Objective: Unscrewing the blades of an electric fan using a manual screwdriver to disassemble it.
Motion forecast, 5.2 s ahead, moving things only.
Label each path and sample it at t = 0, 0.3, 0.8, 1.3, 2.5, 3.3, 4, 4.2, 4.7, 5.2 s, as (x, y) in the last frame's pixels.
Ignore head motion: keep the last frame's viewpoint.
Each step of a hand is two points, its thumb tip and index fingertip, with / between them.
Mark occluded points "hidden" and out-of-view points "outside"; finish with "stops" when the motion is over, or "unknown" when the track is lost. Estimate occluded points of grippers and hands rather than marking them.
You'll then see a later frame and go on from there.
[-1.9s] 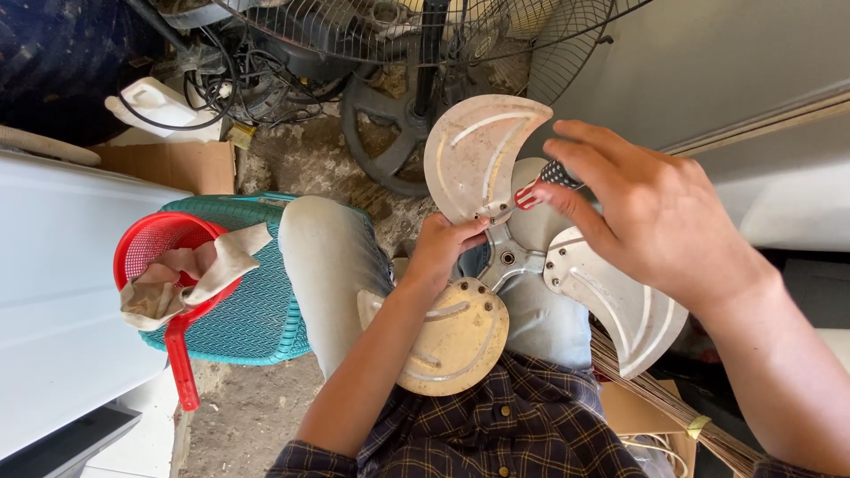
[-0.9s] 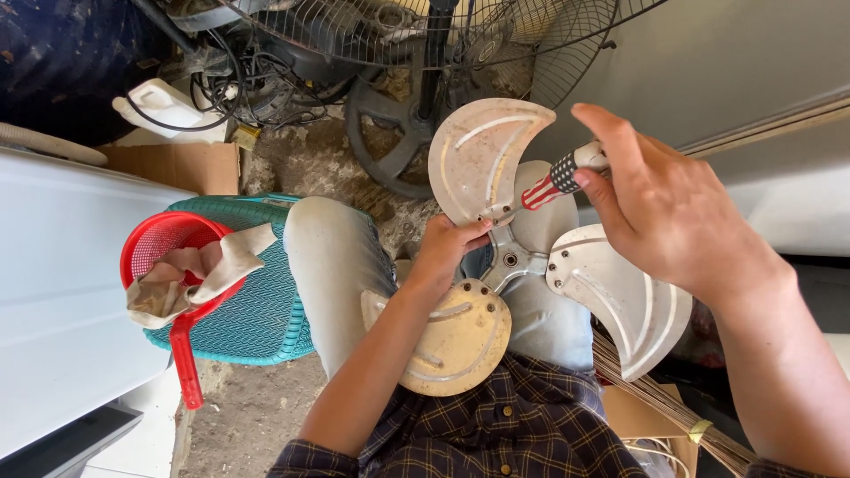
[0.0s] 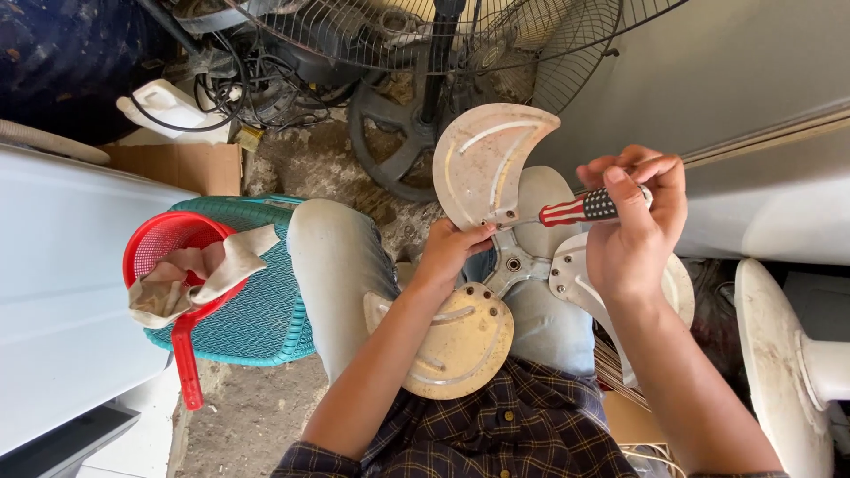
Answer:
screwdriver with American flag handle: (582, 208) (563, 193) (544, 191) (548, 186) (539, 194) (533, 196) (541, 194) stops
left hand: (498, 227)/(489, 219) (497, 227)/(487, 218) (497, 226)/(484, 216) (484, 219)/(478, 193) (500, 229)/(496, 219) stops
right hand: (617, 166)/(638, 183) (601, 164)/(613, 156) (577, 167)/(590, 158) (555, 184)/(579, 162) (550, 191)/(570, 165) (540, 201)/(563, 170) (548, 197)/(603, 147) (538, 196)/(573, 164) (548, 188)/(568, 163) (559, 192)/(597, 151)

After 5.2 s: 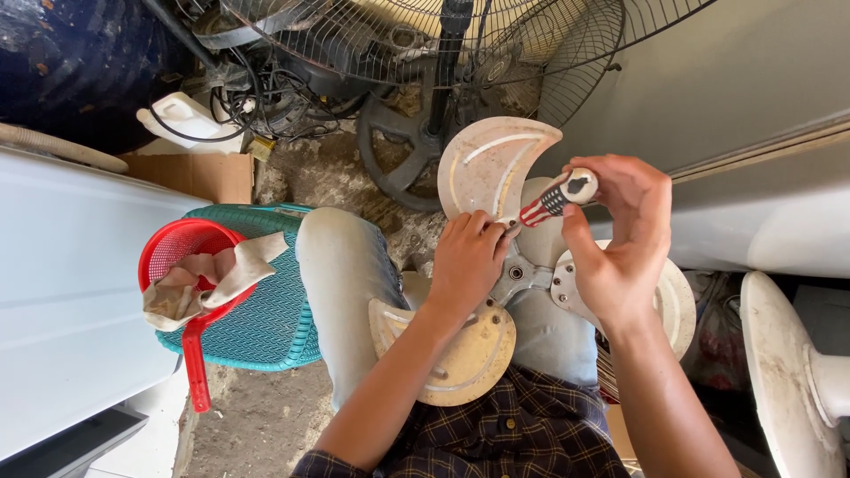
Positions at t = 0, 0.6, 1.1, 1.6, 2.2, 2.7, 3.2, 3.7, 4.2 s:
screwdriver with American flag handle: (550, 202) (543, 196) (550, 196) (543, 192) (543, 193) (545, 196) (555, 191) (626, 178) (598, 194)
left hand: (508, 238)/(500, 233) (505, 238)/(499, 236) (508, 238)/(501, 234) (506, 237)/(503, 230) (506, 238)/(502, 231) (510, 237)/(498, 232) (508, 231)/(501, 226) (464, 212)/(464, 203) (184, 250)/(187, 242)
right hand: (562, 202)/(598, 163) (538, 204)/(576, 170) (556, 200)/(586, 166) (526, 195)/(575, 170) (546, 200)/(578, 160) (533, 198)/(573, 167) (552, 202)/(591, 166) (653, 179)/(709, 157) (625, 192)/(665, 177)

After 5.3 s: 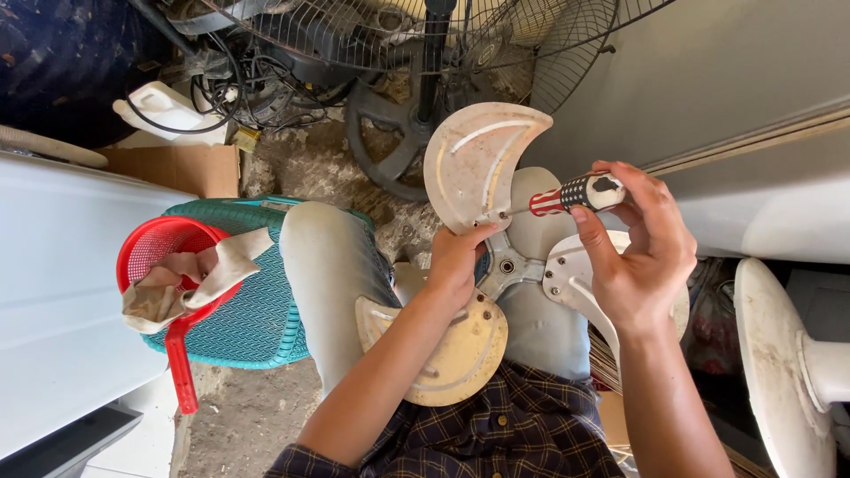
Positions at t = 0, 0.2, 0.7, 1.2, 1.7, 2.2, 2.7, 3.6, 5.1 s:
screwdriver with American flag handle: (568, 197) (564, 193) (559, 179) (565, 177) (564, 176) (547, 186) (557, 226) (576, 214) (577, 195)
metal fan hub with blades: (506, 267) (506, 265) (508, 268) (508, 268) (509, 268) (507, 269) (516, 281) (512, 271) (509, 271)
curved metal fan blade: (478, 159) (477, 159) (478, 162) (477, 163) (478, 163) (474, 167) (471, 178) (478, 161) (470, 168)
left hand: (500, 223)/(487, 211) (497, 223)/(487, 214) (503, 226)/(486, 218) (503, 226)/(491, 218) (505, 223)/(492, 216) (503, 225)/(490, 221) (509, 238)/(489, 233) (498, 233)/(494, 217) (497, 233)/(489, 215)
right hand: (579, 208)/(613, 171) (572, 205)/(602, 169) (563, 185)/(590, 144) (576, 180)/(603, 137) (569, 173)/(598, 135) (551, 188)/(559, 159) (503, 230)/(530, 258) (604, 238)/(602, 188) (614, 182)/(639, 155)

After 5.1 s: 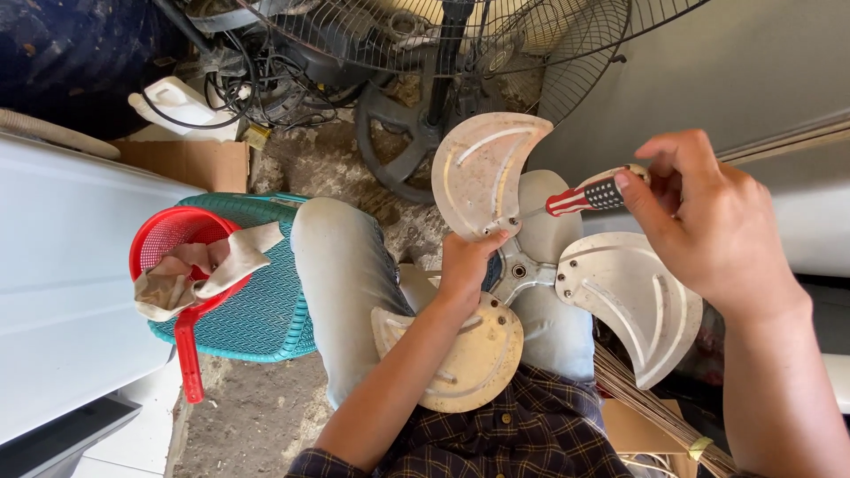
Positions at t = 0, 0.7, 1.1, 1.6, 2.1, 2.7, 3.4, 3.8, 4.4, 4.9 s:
screwdriver with American flag handle: (590, 195) (586, 195) (586, 184) (581, 182) (580, 184) (580, 183) (579, 174) (578, 175) (575, 179) (584, 176)
right hand: (627, 183)/(653, 158) (612, 184)/(668, 149) (631, 174)/(624, 159) (615, 174)/(630, 149) (608, 174)/(625, 162) (617, 178)/(623, 153) (604, 171)/(632, 138) (594, 177)/(626, 152) (585, 173)/(616, 157) (607, 178)/(632, 147)

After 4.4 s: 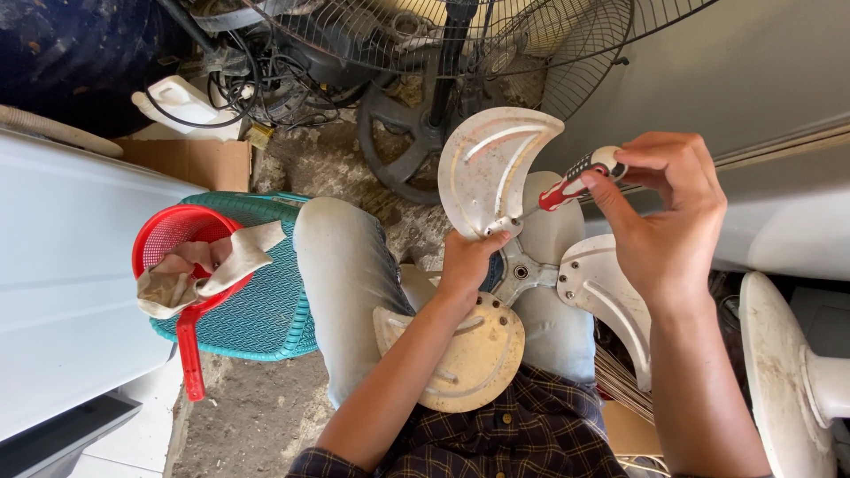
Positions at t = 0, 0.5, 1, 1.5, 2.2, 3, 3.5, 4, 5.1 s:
screwdriver with American flag handle: (576, 181) (586, 178) (592, 176) (609, 175) (606, 175) (604, 204) (639, 217) (656, 252) hidden
curved metal fan blade: (489, 165) (490, 165) (491, 164) (490, 165) (491, 164) (489, 166) (487, 168) (487, 168) (433, 143)
left hand: (508, 233)/(499, 213) (509, 233)/(502, 216) (508, 232)/(501, 213) (510, 232)/(498, 214) (510, 231)/(500, 215) (509, 231)/(495, 213) (511, 233)/(496, 208) (517, 231)/(482, 214) (444, 213)/(454, 214)
right hand: (587, 174)/(617, 159) (609, 180)/(633, 149) (632, 181)/(643, 147) (643, 166)/(675, 145) (652, 170)/(670, 149) (661, 177)/(659, 175) (743, 166)/(723, 188) (520, 224)/(519, 206) (454, 244)/(453, 241)

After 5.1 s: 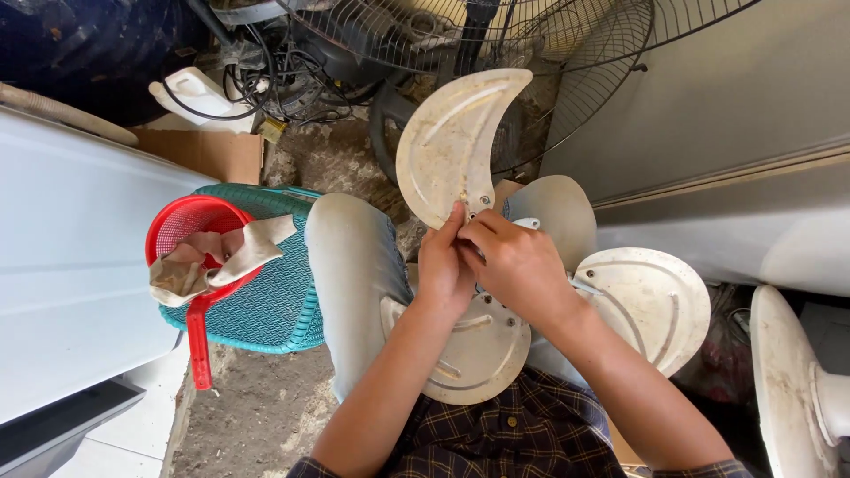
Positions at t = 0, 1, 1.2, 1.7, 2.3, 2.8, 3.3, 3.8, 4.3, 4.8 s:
screwdriver with American flag handle: hidden hidden hidden hidden hidden hidden hidden hidden (682, 285) (669, 296)
metal fan hub with blades: (545, 289) (545, 289) (545, 289) (545, 289) (545, 289) (545, 289) (545, 289) (545, 289) (545, 276) (481, 244)
curved metal fan blade: (452, 143) (495, 172) (500, 171) (340, 182) (308, 242) (304, 246) stops
left hand: (457, 213)/(467, 215) (185, 240)/(197, 241) (195, 224)/(185, 216) (317, 228)/(309, 213) (294, 272)/(287, 269) (275, 273)/(260, 274) (282, 279)/(284, 268) (365, 263)/(365, 254) (548, 286)/(538, 274) (470, 229)/(469, 224)
right hand: (468, 245)/(467, 242) (483, 226)/(506, 256) (490, 227)/(508, 254) (483, 227)/(493, 216) (492, 231)/(506, 208) (498, 233)/(510, 209) (494, 232)/(509, 210) (519, 224)/(536, 206) (725, 217)/(715, 224) (716, 234)/(709, 248)

